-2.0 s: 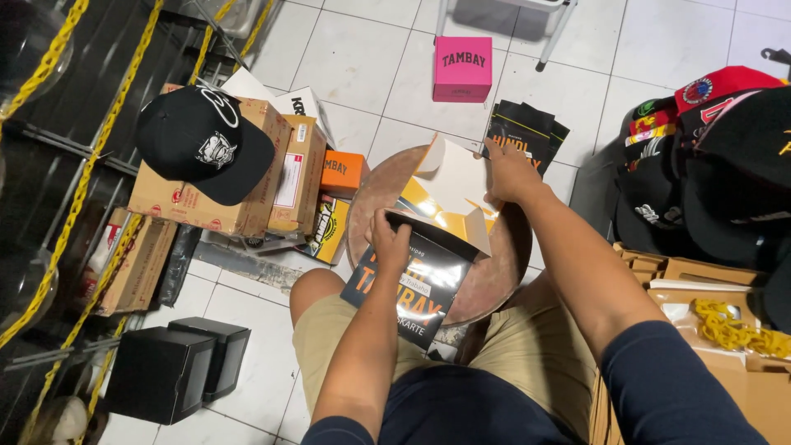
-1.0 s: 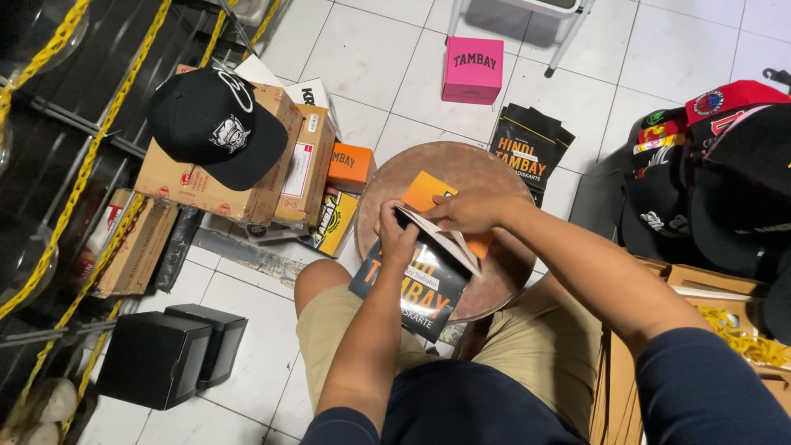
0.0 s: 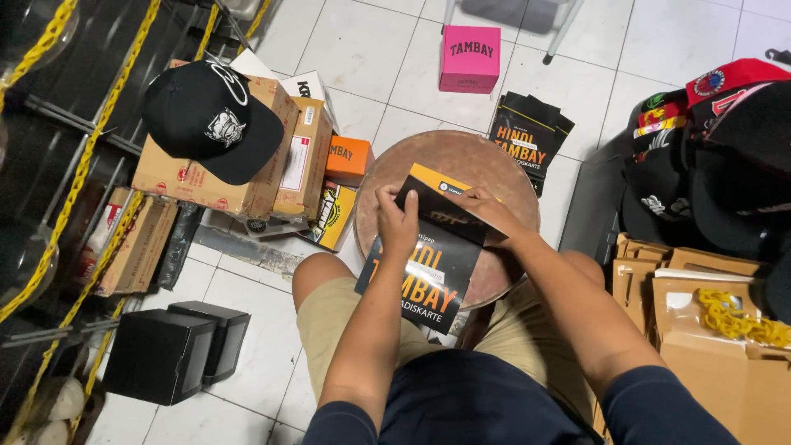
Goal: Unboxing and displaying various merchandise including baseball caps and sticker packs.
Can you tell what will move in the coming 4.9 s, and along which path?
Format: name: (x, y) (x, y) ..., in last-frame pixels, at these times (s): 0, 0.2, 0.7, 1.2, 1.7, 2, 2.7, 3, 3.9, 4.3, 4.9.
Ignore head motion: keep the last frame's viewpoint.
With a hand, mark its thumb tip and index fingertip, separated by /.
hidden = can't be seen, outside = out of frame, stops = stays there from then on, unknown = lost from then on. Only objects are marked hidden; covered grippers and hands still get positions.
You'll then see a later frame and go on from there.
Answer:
chain of yellow rubber bands: (742, 318) (742, 318) (742, 318) (742, 318) (787, 332) (757, 318) (748, 313) outside outside (471, 238) (459, 236)
left hand: (411, 194)/(397, 190) (425, 199)/(400, 182) (451, 250)/(419, 210) (488, 258)/(462, 208) (489, 257)/(463, 207) (487, 258)/(463, 207) (487, 258)/(461, 207) (487, 258)/(461, 208) (465, 241)/(440, 200) (390, 218)/(378, 198) (408, 218)/(409, 206)
right hand: (463, 218)/(448, 204) (488, 208)/(488, 195) (472, 236)/(493, 208) (513, 250)/(524, 232) (719, 299)/(738, 296) outside (771, 312)/(788, 304) outside outside (541, 211)/(537, 217) (497, 202)/(502, 199)

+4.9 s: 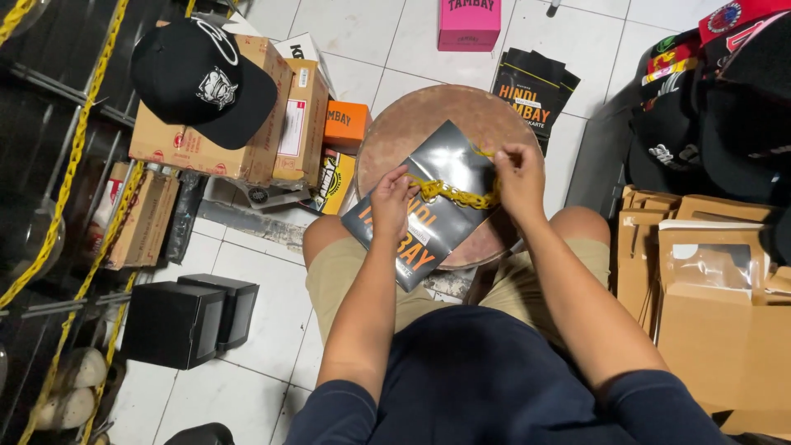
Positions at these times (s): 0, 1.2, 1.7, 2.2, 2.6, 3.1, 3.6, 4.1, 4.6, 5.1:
black Hindi Tambay cap box: (424, 205) (430, 208) (428, 209) (429, 205) (426, 205) (428, 209) (432, 215) (425, 180) (419, 189) (458, 216)
chain of yellow rubber bands: (457, 194) (509, 160) (742, 208) (745, 250) stops
single yellow rubber band: hidden (397, 190) (407, 191) (424, 187) (460, 174) (463, 183) (476, 175) (491, 186) (509, 198) (487, 194)
left hand: (407, 180)/(407, 169) (390, 182)/(387, 174) (401, 185)/(403, 178) (419, 184)/(421, 179) (437, 192)/(431, 181) (451, 182)/(413, 136) (446, 157)/(424, 142) (493, 179)/(527, 149) (484, 202)/(497, 195) (461, 183)/(472, 162)
right hand: (495, 157)/(500, 154) (530, 170)/(532, 164) (746, 215)/(770, 202) (422, 195)/(432, 201) (465, 166)/(454, 167) (455, 204)/(466, 172) (461, 201)/(484, 158) (499, 188)/(513, 153) (504, 215)/(532, 181) (572, 185)/(537, 185)

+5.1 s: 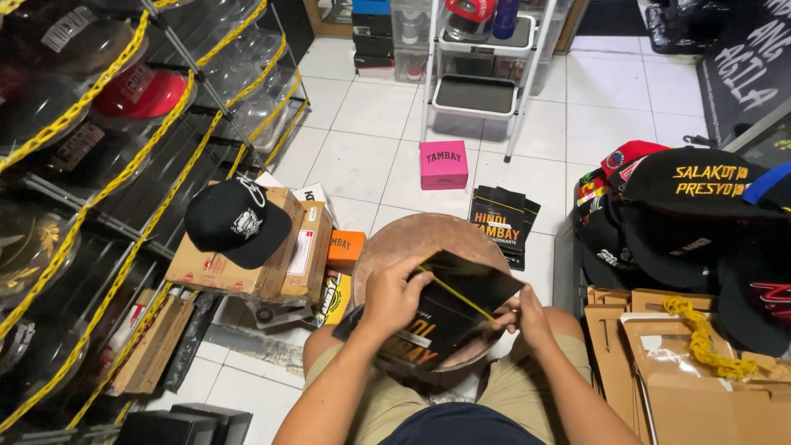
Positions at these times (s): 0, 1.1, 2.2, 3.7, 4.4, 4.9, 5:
black Hindi Tambay cap box: (433, 311) (459, 318) (439, 284) (492, 207) stops
single yellow rubber band: (457, 294) (450, 268) (441, 230) hidden hidden hidden hidden
left hand: (427, 280)/(434, 264) (382, 275)/(377, 272) (395, 295)/(395, 302) (441, 315)/(418, 278) (324, 307)/(318, 299) (245, 305)/(248, 309) (245, 318)/(253, 320)
right hand: (532, 286)/(507, 289) (483, 285)/(481, 274) (470, 319)/(469, 302) (448, 298)/(449, 287) (424, 320)/(425, 303) stops

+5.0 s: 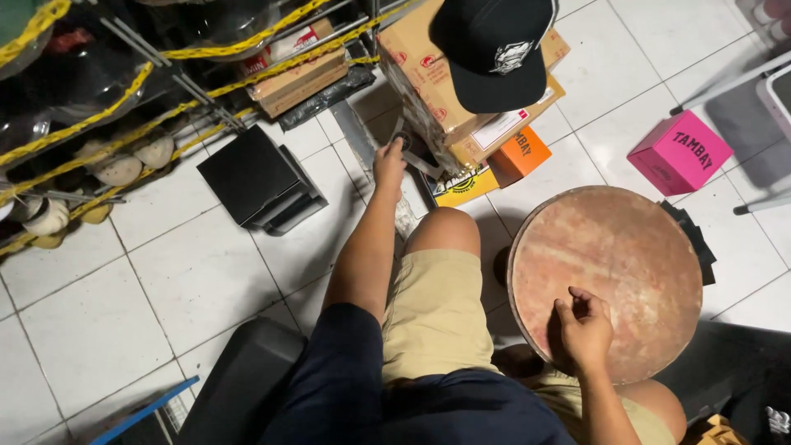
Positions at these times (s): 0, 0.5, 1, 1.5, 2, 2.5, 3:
black baseball cap with white embroidery: (493, 47) (493, 47) (493, 47) (489, 38) (575, 77) (604, 183) (642, 323)
left hand: (399, 142)/(398, 146) (365, 174)/(348, 182) (414, 113)/(390, 113) (438, 113)/(408, 106) (450, 119)/(416, 115) (509, 160)/(499, 130) (592, 333)/(604, 294)
right hand: (559, 302)/(573, 291) (557, 291)/(571, 287) (564, 279)/(575, 280) (532, 106)/(526, 110) (587, 164)/(592, 155) (607, 262)/(611, 245) (647, 349)/(644, 333)

